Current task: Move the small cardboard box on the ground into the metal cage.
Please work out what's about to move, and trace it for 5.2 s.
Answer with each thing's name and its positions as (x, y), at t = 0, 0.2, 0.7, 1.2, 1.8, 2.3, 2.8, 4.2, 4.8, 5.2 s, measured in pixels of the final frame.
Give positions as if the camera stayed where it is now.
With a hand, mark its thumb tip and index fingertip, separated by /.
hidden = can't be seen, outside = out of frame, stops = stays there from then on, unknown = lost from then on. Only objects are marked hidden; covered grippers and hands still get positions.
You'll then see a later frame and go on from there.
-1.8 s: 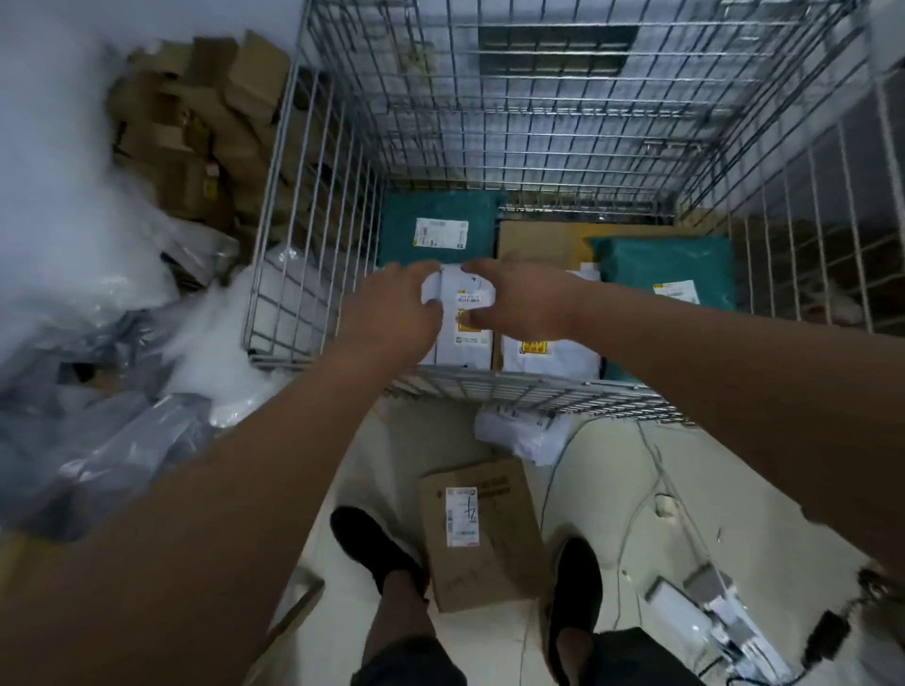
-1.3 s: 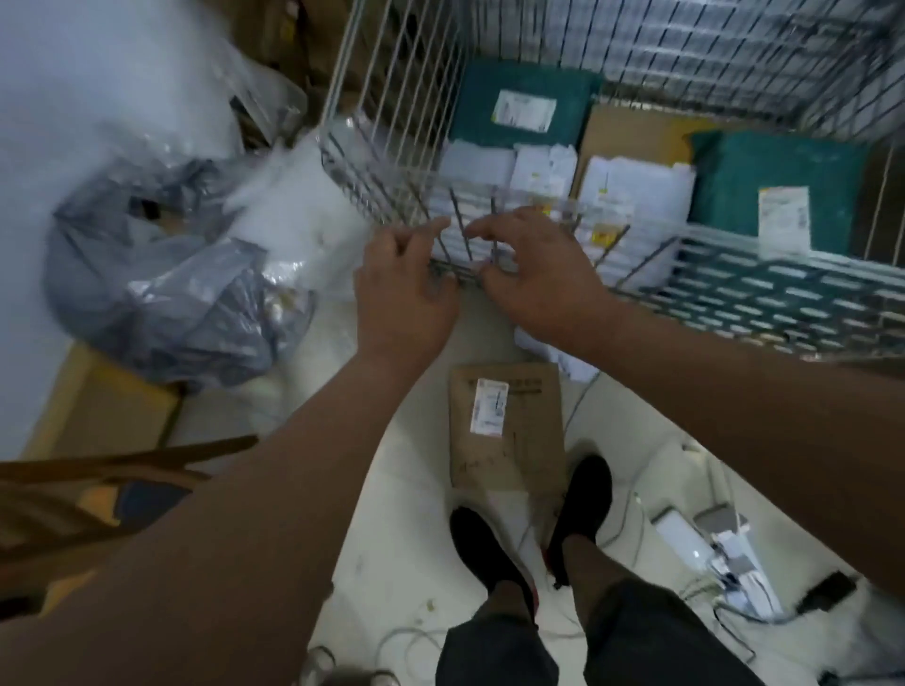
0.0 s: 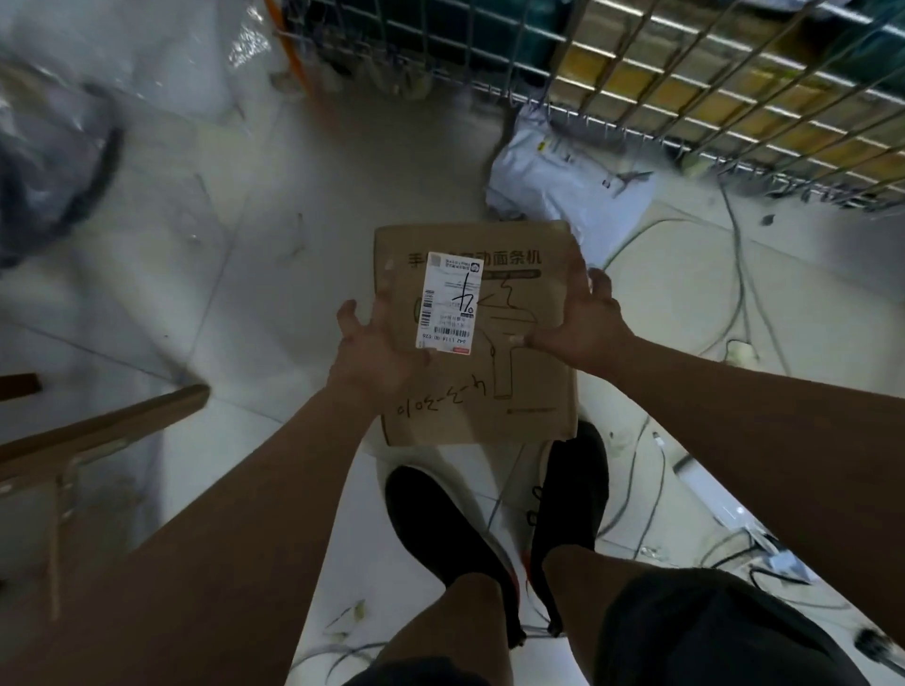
printed cardboard box marked 4-3-3010: (477, 332) (476, 332) (476, 332) (469, 343) (425, 401) (436, 417) (425, 352) (103, 31) hidden hidden
left hand: (441, 350)/(384, 267) (449, 341)/(366, 284) (440, 344)/(387, 310) (424, 340)/(386, 296) (368, 341)/(320, 193) (370, 309)/(282, 172) (396, 258)/(350, 101) unknown
right hand: (503, 343)/(568, 242) (507, 340)/(575, 246) (509, 323)/(556, 258) (526, 346)/(564, 288) (475, 265)/(442, 29) (468, 298)/(348, 148) (461, 249)/(409, 134) unknown

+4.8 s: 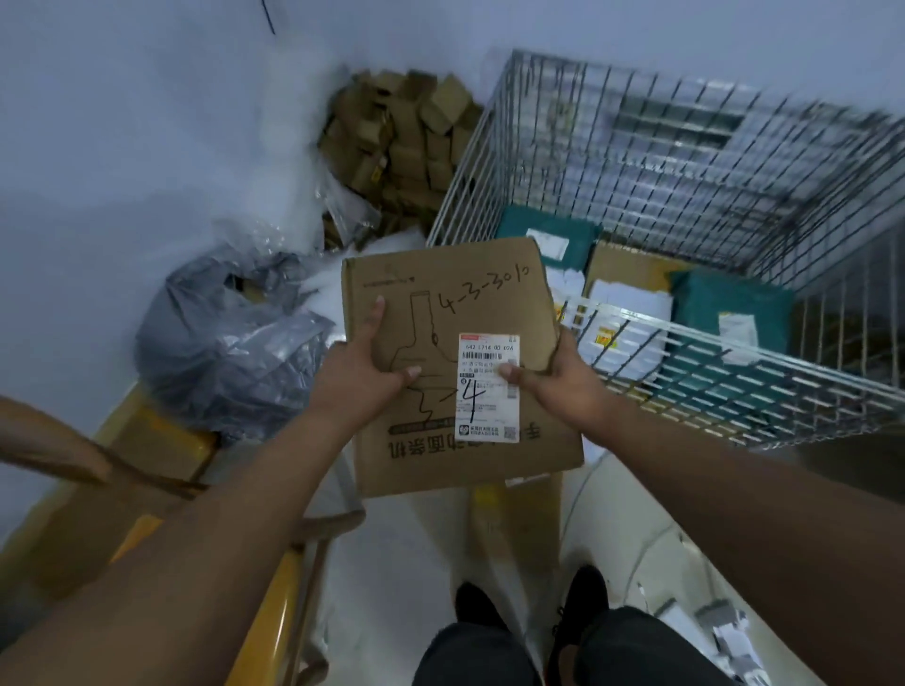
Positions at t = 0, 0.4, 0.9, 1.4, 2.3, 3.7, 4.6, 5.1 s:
printed cardboard box marked 4-3-3010: (455, 365) (502, 299) (643, 170) (606, 145) (557, 206) (543, 228) stops
left hand: (419, 361)/(375, 288) (471, 273)/(431, 184) (621, 167)/(560, 91) (587, 148)/(550, 96) (545, 213)/(529, 176) (527, 234)/(520, 204) (571, 221)/(572, 215) (528, 228)/(528, 222)
right hand: (501, 361)/(545, 320) (547, 312)/(633, 214) (685, 182)/(762, 101) (623, 164)/(696, 92) (564, 221)/(607, 185) (553, 242)/(584, 206) (566, 237)/(571, 216) (529, 242)/(535, 206)

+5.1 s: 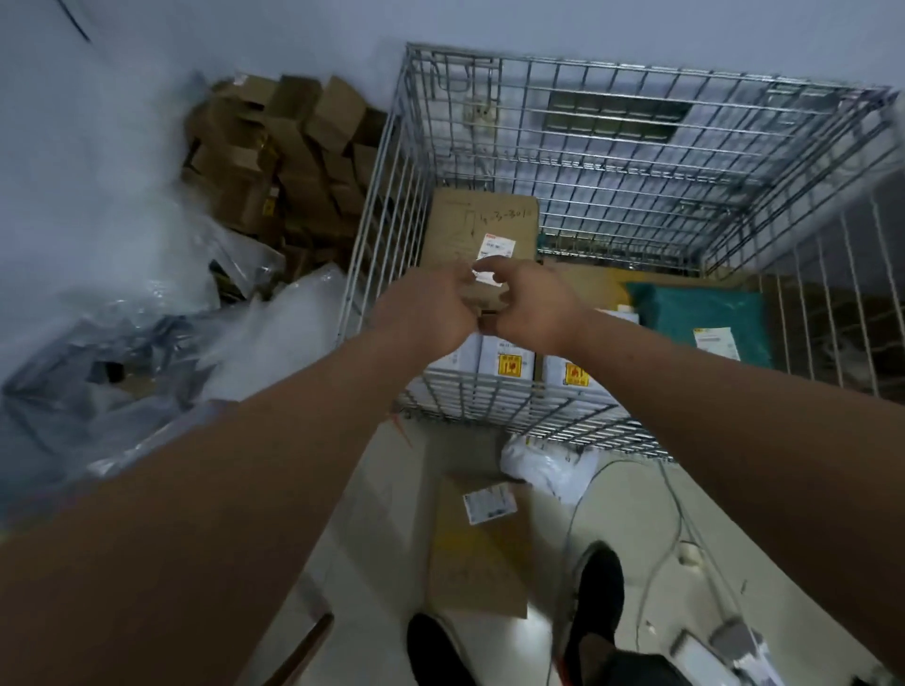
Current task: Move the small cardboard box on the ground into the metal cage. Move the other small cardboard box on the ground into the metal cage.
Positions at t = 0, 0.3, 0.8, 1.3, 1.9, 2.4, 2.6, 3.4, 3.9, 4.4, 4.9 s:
cardboard box with yellow tape marked 3-4-3011: (481, 545) (481, 545) (481, 545) (481, 545) (484, 530) (469, 540) (453, 547) (413, 556) (404, 568) (356, 508) (336, 490)
left hand: (473, 305)/(470, 290) (441, 374)/(430, 349) (443, 507)/(426, 479) (457, 558)/(433, 517) (463, 541)/(429, 527) (448, 544)/(415, 543) (429, 561)/(398, 556) (302, 673)/(294, 646) (281, 607)/(259, 557) (217, 563)/(206, 541) (222, 635)/(100, 517)
right hand: (477, 325)/(476, 268) (447, 384)/(445, 347) (461, 510)/(445, 480) (479, 565)/(480, 508) (489, 559)/(508, 500) (483, 576)/(490, 507) (475, 580)/(468, 503) (422, 582)/(406, 486) (398, 571)/(361, 481) (392, 567)/(411, 428) (385, 622)/(423, 391)

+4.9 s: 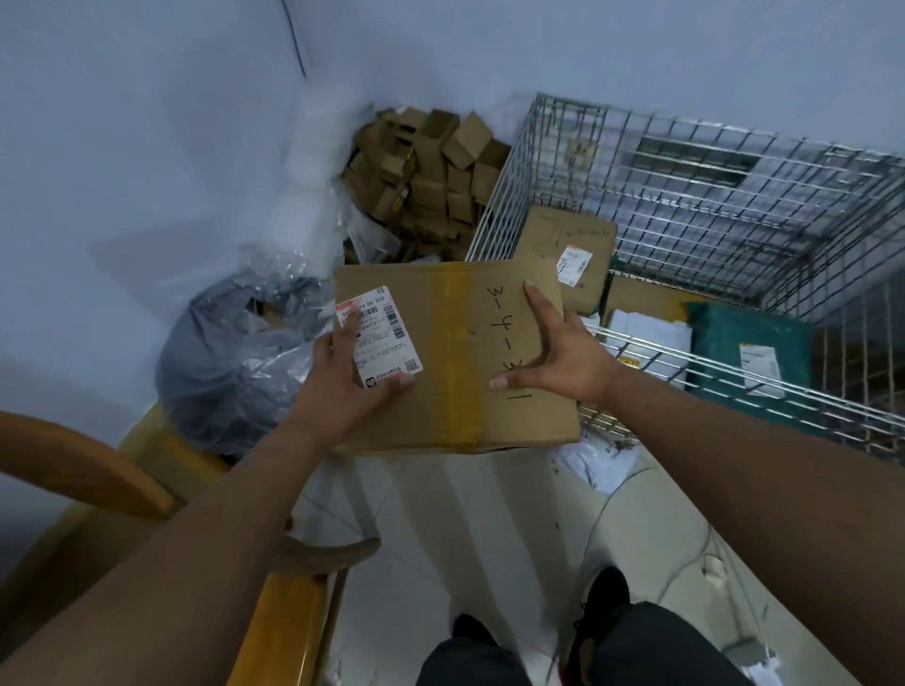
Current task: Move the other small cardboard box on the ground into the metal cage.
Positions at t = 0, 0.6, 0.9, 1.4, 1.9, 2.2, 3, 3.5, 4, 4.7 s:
cardboard box with yellow tape marked 3-4-3011: (455, 355) (652, 240) (695, 169) (626, 214) (586, 276) (562, 308) (554, 320) (550, 326) (551, 325) (551, 333)
left hand: (411, 373)/(357, 306) (578, 239)/(559, 178) (625, 199)/(602, 135) (584, 239)/(565, 184) (562, 294)/(549, 243) (542, 319)/(532, 276) (532, 324)/(524, 287) (527, 335)/(520, 296) (527, 324)/(527, 294) (597, 289)/(596, 268)
right hand: (499, 383)/(534, 278) (701, 288)/(768, 176) (726, 219)/(789, 131) (651, 251)/(697, 185) (599, 303)/(641, 246) (579, 335)/(611, 282) (581, 346)/(604, 294) (577, 350)/(597, 296) (573, 337)/(595, 294) (601, 292)/(611, 244)

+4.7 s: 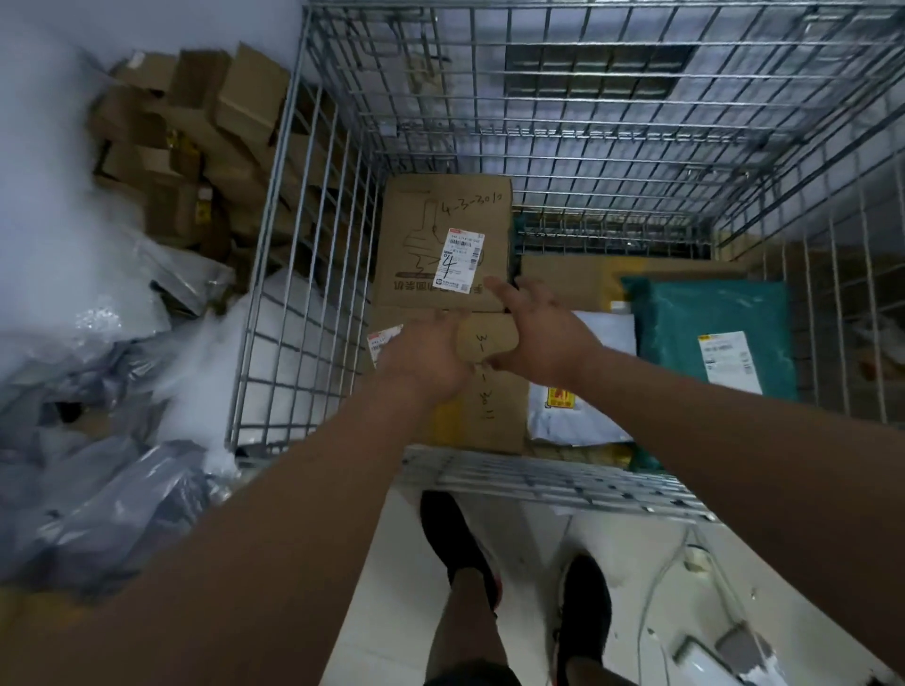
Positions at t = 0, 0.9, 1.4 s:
left hand: (477, 365)/(473, 316) (385, 622)/(357, 538) (497, 609)/(478, 548)
right hand: (486, 365)/(487, 273) (425, 607)/(414, 526) (533, 634)/(538, 551)

